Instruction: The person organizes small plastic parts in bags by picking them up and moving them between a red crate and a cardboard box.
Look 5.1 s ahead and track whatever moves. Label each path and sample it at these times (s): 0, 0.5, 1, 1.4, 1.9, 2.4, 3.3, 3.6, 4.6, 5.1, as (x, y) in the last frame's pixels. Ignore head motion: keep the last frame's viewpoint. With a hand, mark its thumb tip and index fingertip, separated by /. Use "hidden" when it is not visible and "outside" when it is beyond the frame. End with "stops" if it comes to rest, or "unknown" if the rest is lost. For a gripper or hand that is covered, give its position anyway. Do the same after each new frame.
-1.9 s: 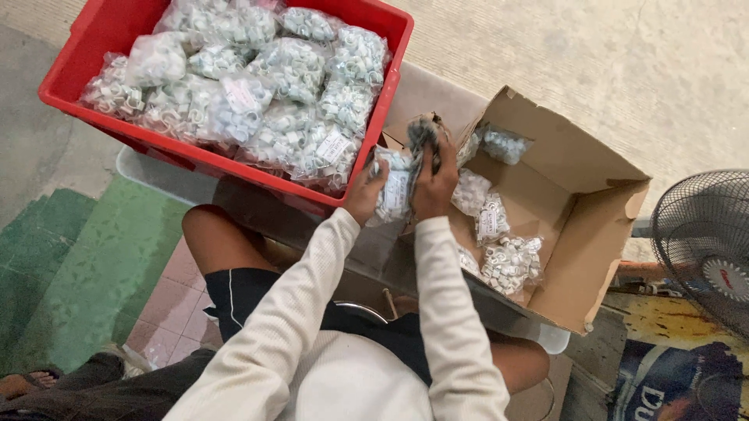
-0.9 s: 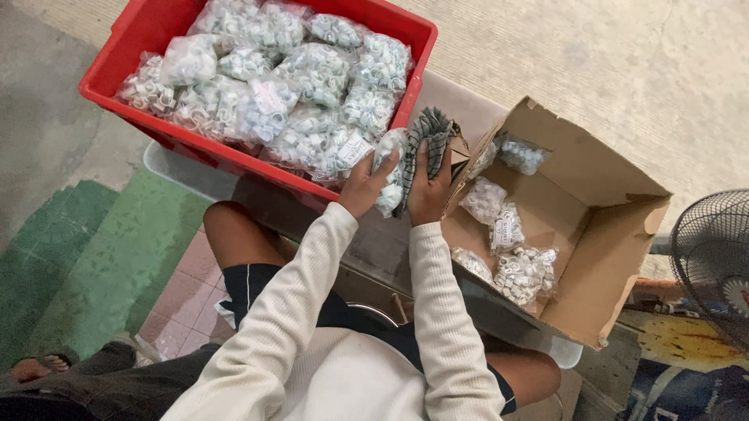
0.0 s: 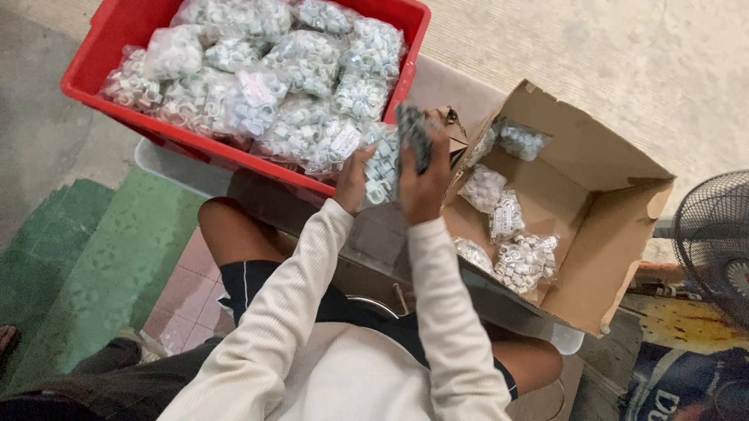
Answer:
grey checked cloth: (413, 134) (364, 161) (297, 70) (260, 72) (260, 55) (456, 113) (508, 244) (532, 232) (453, 187) (443, 195)
clear bag of white plastic clips: (380, 166) (327, 122) (260, 32) (235, 23) (248, 43) stops
clear bag of white plastic clips: (473, 254) hidden hidden hidden hidden hidden (487, 214) (512, 195) (436, 173) (446, 162)
left hand: (366, 150)/(382, 144) (309, 101)/(301, 84) (251, 79)/outside (215, 65)/(223, 33) (229, 59)/(231, 18) (428, 98)/(441, 87) (463, 218)/(466, 208) (518, 177)/(498, 180) (431, 176)/(435, 171) (430, 174)/(438, 166)
right hand: (405, 139)/(418, 119) (327, 176)/(358, 84) (269, 76)/(287, 12) (240, 48)/(245, 33) (247, 39)/(245, 26) (446, 92)/(445, 78) (496, 231)/(501, 210) (520, 211)/(521, 207) (449, 176)/(458, 159) (442, 192)/(453, 170)

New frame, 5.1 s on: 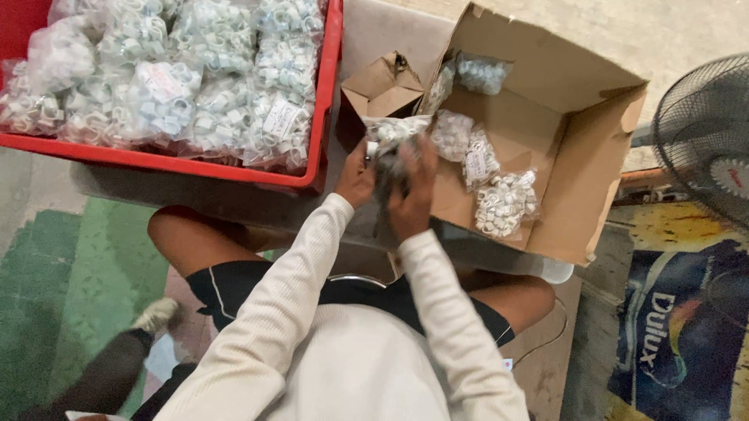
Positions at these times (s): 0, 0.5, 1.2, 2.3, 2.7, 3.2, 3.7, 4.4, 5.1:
grey checked cloth: (393, 173) (393, 160) (387, 166) (409, 134) (416, 134) (409, 141) (395, 132) (385, 118) (349, 125)
clear bag of white plastic clips: (392, 134) (367, 138) (358, 150) (360, 131) (367, 139) (368, 108) (356, 138) (335, 127) (296, 120)
left hand: (379, 150)/(389, 138) (351, 134)/(354, 128) (329, 145)/(352, 141) (360, 140)/(345, 130) (381, 149)/(369, 126) (372, 144)/(356, 127) (318, 124)/(335, 135) (278, 129)/(296, 134) (277, 111)/(279, 131)
right hand: (394, 169)/(398, 144) (398, 159)/(401, 141) (385, 168)/(399, 152) (417, 145)/(415, 126) (426, 120)/(430, 98) (413, 124)/(427, 100) (374, 123)/(389, 94) (354, 119)/(384, 89) (331, 123)/(357, 96)

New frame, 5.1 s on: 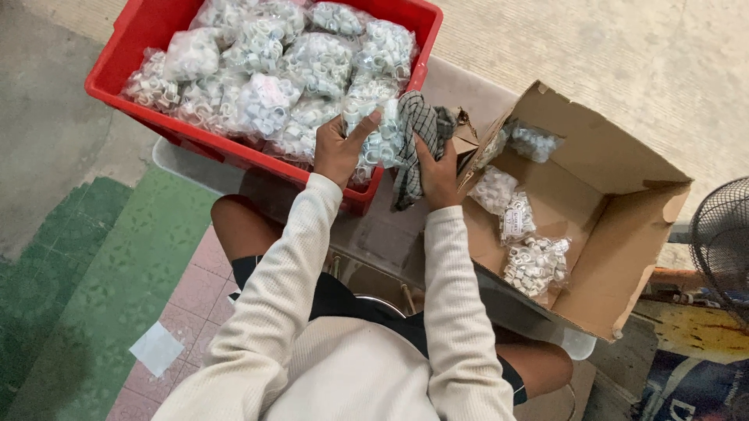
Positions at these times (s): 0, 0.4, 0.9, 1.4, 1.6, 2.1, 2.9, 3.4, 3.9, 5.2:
grey checked cloth: (419, 143) (404, 153) (323, 136) (241, 121) (223, 128) (245, 123) (555, 228) (503, 214) (542, 219) (401, 219)
clear bag of white plastic clips: (374, 131) (341, 108) (270, 99) (205, 72) (202, 98) (201, 104) stops
small bag of pinkish-white plastic parts: (494, 189) (494, 189) (494, 189) (494, 189) (494, 189) (494, 189) (494, 189) (497, 182) (529, 187) (376, 222)
left hand: (378, 115)/(371, 133) (307, 103)/(310, 116) (264, 111)/(206, 74) (167, 108)/(168, 38) (163, 112)/(176, 79) (226, 99)/(232, 92) (518, 184)/(510, 175) (498, 191)/(485, 185) (538, 175)/(506, 166) (381, 228)/(377, 219)
right hand: (407, 137)/(429, 121) (393, 152)/(407, 133) (293, 105)/(300, 82) (206, 94)/(225, 92) (193, 98)/(186, 67) (239, 93)/(226, 70) (552, 205)/(557, 189) (511, 185)/(523, 192) (544, 197)/(543, 203) (395, 231)/(402, 217)

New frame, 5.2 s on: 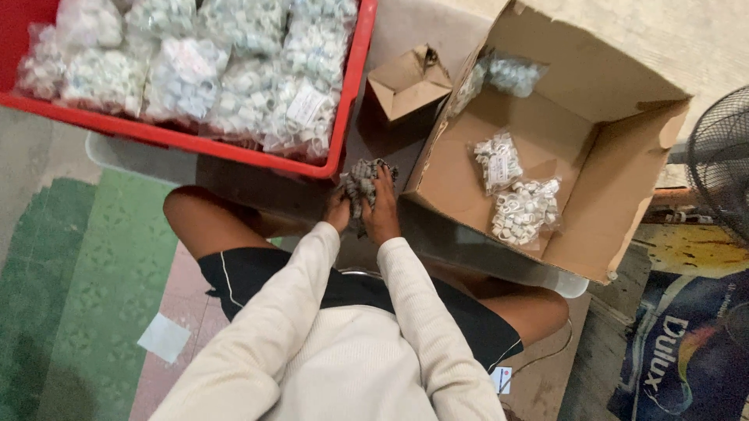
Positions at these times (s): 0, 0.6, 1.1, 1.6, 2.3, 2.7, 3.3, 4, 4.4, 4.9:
grey checked cloth: (367, 184) (391, 193) (361, 184) (373, 193) (391, 221) (375, 184) (388, 226) (372, 246) (372, 256) (253, 135)
small bag of pinkish-white plastic parts: (349, 187) (360, 193) (359, 193) (357, 193) (376, 198) (371, 200) (362, 202) (360, 219) (357, 201) (213, 71)
left hand: (350, 195)/(347, 185) (361, 205)/(341, 177) (350, 212)/(345, 189) (352, 187)/(341, 176) (365, 204)/(366, 194) (339, 196)/(342, 207) (341, 205)/(336, 209) (353, 197)/(337, 197) (342, 237)/(345, 177) (215, 129)/(179, 43)
right hand: (363, 198)/(368, 182) (388, 205)/(398, 183) (363, 202)/(358, 178) (378, 197)/(377, 169) (403, 230)/(406, 207) (380, 189)/(380, 165) (405, 225)/(403, 207) (362, 251)/(377, 208) (358, 249)/(373, 190) (224, 130)/(216, 44)

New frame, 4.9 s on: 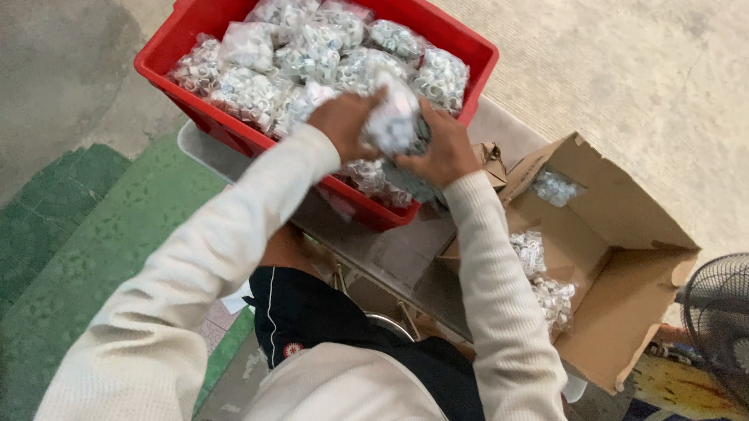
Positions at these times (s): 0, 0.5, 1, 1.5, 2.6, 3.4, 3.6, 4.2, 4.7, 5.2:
grey checked cloth: (413, 170) (314, 65) (308, 72) (417, 102) (540, 261) (579, 256) (554, 264) (438, 278) (436, 243) (445, 259)
small bag of pinkish-white plastic parts: (393, 115) (290, 17) (283, 29) (280, 38) stops
labelled bag of white plastic clips: (527, 251) (527, 251) (527, 251) (527, 251) (533, 234) (567, 209) (536, 212) (424, 250) (407, 251) (409, 257)
left hand: (380, 155)/(385, 90) (274, 51)/outside (270, 60)/(280, 38) (382, 75)/(390, 68) (521, 248)/(520, 220) (577, 222)/(578, 203) (560, 224)/(559, 189) (429, 242)/(419, 237) (419, 265)/(416, 234) (411, 271)/(423, 239)
right hand: (394, 159)/(416, 99) (301, 58)/outside (288, 53)/(291, 22) (412, 57)/(411, 52) (550, 248)/(570, 236) (585, 227)/(584, 223) (565, 239)/(561, 232) (448, 257)/(457, 260) (436, 245)/(454, 226) (445, 248)/(448, 241)

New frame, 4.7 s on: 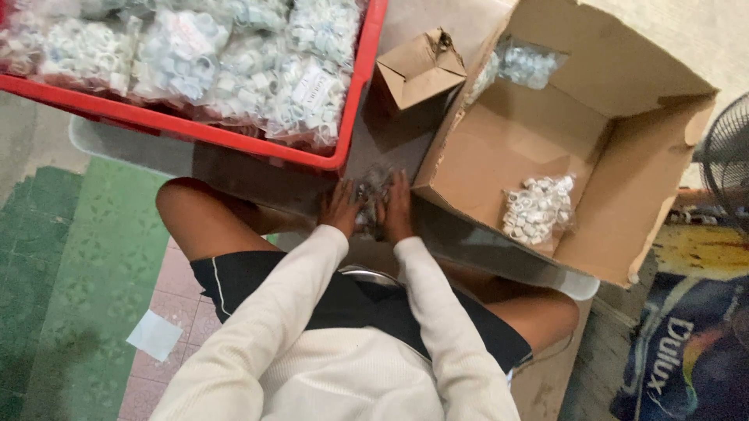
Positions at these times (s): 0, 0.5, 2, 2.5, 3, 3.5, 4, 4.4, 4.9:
grey checked cloth: (377, 193) (389, 211) (395, 237) (372, 218) (291, 123) (538, 196) (539, 232) (553, 225) (475, 171)
labelled bag of white plastic clips: (365, 201) (370, 207) (375, 200) (330, 158) (247, 70) (245, 84) stops
small clear bag of white plastic parts: (535, 212) (535, 212) (535, 212) (535, 212) (535, 212) (535, 212) (522, 197) (502, 172) (396, 122)
left hand: (373, 218)/(360, 185) (367, 227)/(369, 189) (352, 244)/(365, 259) (279, 197)/(289, 173) (226, 83)/(181, 42) (498, 157)/(500, 148) (537, 223)/(512, 205) (545, 197)/(514, 164) (420, 148)/(403, 125)
right hand: (379, 195)/(392, 168) (381, 200)/(392, 187) (404, 236)/(422, 211) (392, 169)/(374, 164) (265, 84)/(277, 64) (537, 149)/(535, 147) (536, 217)/(558, 218) (548, 189)/(547, 186) (510, 132)/(539, 116)

